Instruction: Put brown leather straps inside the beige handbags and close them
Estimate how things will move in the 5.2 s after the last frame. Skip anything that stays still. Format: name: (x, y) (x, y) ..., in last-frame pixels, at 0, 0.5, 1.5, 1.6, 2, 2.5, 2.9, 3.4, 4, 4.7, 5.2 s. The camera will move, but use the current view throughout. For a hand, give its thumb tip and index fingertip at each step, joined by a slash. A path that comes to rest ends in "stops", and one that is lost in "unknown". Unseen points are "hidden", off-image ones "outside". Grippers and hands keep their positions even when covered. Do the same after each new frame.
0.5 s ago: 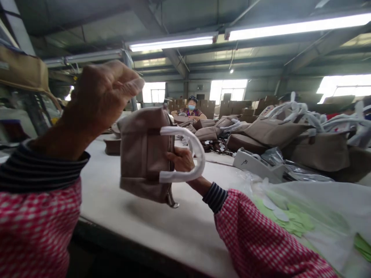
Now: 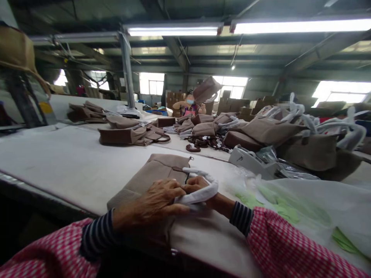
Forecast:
beige handbag with wrapped handles: (154, 189) (155, 188) (151, 187) (150, 189) (149, 189) (150, 188) (153, 188) (148, 190) (157, 188) (150, 192) (151, 205)
left hand: (183, 210)/(186, 203) (152, 159)/(153, 173) (138, 173)/(153, 175) (133, 177)/(150, 174) (144, 172)/(154, 168) (140, 174)/(148, 175) (152, 169)/(151, 176) (169, 148)/(171, 149) (170, 171)/(170, 175) (162, 173)/(163, 178) (171, 174)/(171, 180)
right hand: (181, 189)/(190, 198) (176, 191)/(173, 191) (168, 191)/(170, 194) (169, 190)/(170, 193) (170, 189)/(170, 190) (173, 186)/(169, 183) (174, 185)/(172, 185) (172, 188)/(172, 188) (171, 190)/(171, 189) (171, 186)/(170, 186) (176, 192)/(177, 193)

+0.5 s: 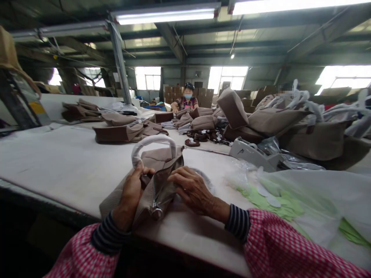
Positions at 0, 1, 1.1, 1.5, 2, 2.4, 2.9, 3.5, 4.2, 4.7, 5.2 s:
beige handbag with wrapped handles: (150, 185) (147, 184) (146, 186) (145, 187) (147, 186) (149, 185) (144, 187) (153, 185) (145, 189) (145, 203) (145, 212)
left hand: (146, 155)/(149, 170) (133, 170)/(149, 171) (128, 175)/(146, 170) (138, 170)/(149, 164) (134, 171)/(143, 172) (147, 166)/(146, 173) (163, 143)/(166, 143) (167, 167)/(167, 170) (159, 169)/(160, 173) (167, 170)/(168, 176) unknown
right hand: (173, 188)/(170, 187) (165, 187)/(168, 190) (166, 186)/(169, 188) (168, 185)/(167, 185) (171, 182)/(167, 179) (173, 180)/(170, 180) (171, 183)/(170, 183) (169, 186)/(169, 184) (169, 182)/(168, 181) (174, 188)/(175, 189) (177, 193)/(170, 184)

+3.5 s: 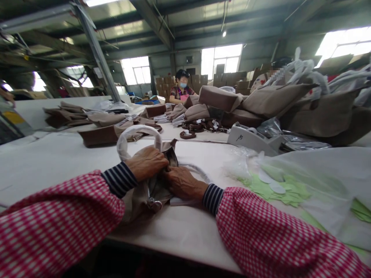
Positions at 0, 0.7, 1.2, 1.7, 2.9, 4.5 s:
beige handbag with wrapped handles: (148, 185) (139, 192) (137, 208) (140, 217) (146, 221) (156, 194)
left hand: (160, 164)/(162, 168) (152, 168)/(154, 173) (158, 169)/(160, 176) unknown
right hand: (165, 184)/(166, 182) (164, 180)/(164, 179) (169, 187)/(171, 187) (173, 192)/(165, 184) (173, 175)/(175, 175) (170, 181)/(171, 178)

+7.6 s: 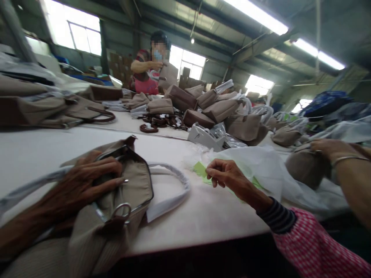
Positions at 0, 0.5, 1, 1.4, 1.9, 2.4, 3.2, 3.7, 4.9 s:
beige handbag with wrapped handles: hidden (99, 213) (96, 218) (93, 217) (92, 218) (89, 218) (77, 223) (73, 230) (67, 246)
small green tag: (201, 169) (128, 169) hidden hidden hidden hidden hidden hidden hidden
right hand: (204, 171)/(207, 175) (132, 170)/(135, 175) (122, 167)/(126, 170) (121, 169)/(124, 174) (121, 171)/(123, 175) (118, 171)/(121, 170) (120, 186)/(116, 190) (124, 187)/(123, 187) (122, 189)/(119, 186)

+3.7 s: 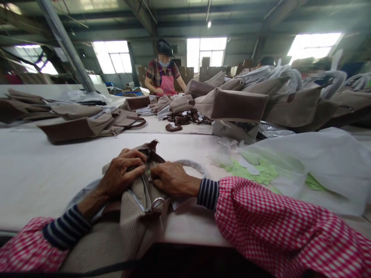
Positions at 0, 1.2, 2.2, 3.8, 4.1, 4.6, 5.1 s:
beige handbag with wrapped handles: (125, 212) (122, 224) (149, 205) hidden (151, 194) (145, 206) (147, 205)
left hand: (146, 166)/(143, 173) (142, 165)/(142, 174) (160, 171)/(161, 174) unknown
right hand: (157, 181)/(156, 181) (155, 183)/(153, 181) (165, 171)/(164, 168) (221, 143)/(216, 143) (222, 156)/(220, 155) (210, 151)/(213, 155) (204, 199)/(201, 197)

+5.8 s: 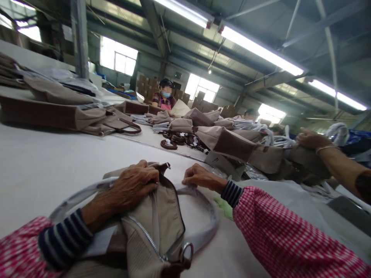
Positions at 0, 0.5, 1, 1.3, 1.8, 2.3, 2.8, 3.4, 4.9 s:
beige handbag with wrapped handles: (133, 228) (142, 206) (134, 217) (127, 232) (128, 226) (127, 218) (129, 220) (127, 224) (118, 244)
coiled brown leather strap: (169, 144) (167, 145) (169, 148) (172, 171) (172, 171) (172, 171) (172, 172) (173, 171) hidden
left hand: (154, 183)/(153, 188) (156, 184)/(152, 190) (148, 180)/(145, 185) (146, 181)/(143, 185) (146, 181)/(143, 185) (146, 181)/(142, 185) (148, 178)/(143, 185) (149, 178)/(144, 183) (150, 173)/(143, 177)
right hand: (183, 182)/(186, 184) (174, 148)/(172, 148) (179, 153)/(177, 157) (194, 168)/(195, 172) (191, 168)/(188, 169) (180, 162)/(178, 163) (169, 161)/(163, 162) (168, 162)/(167, 163) (155, 180)/(156, 182)

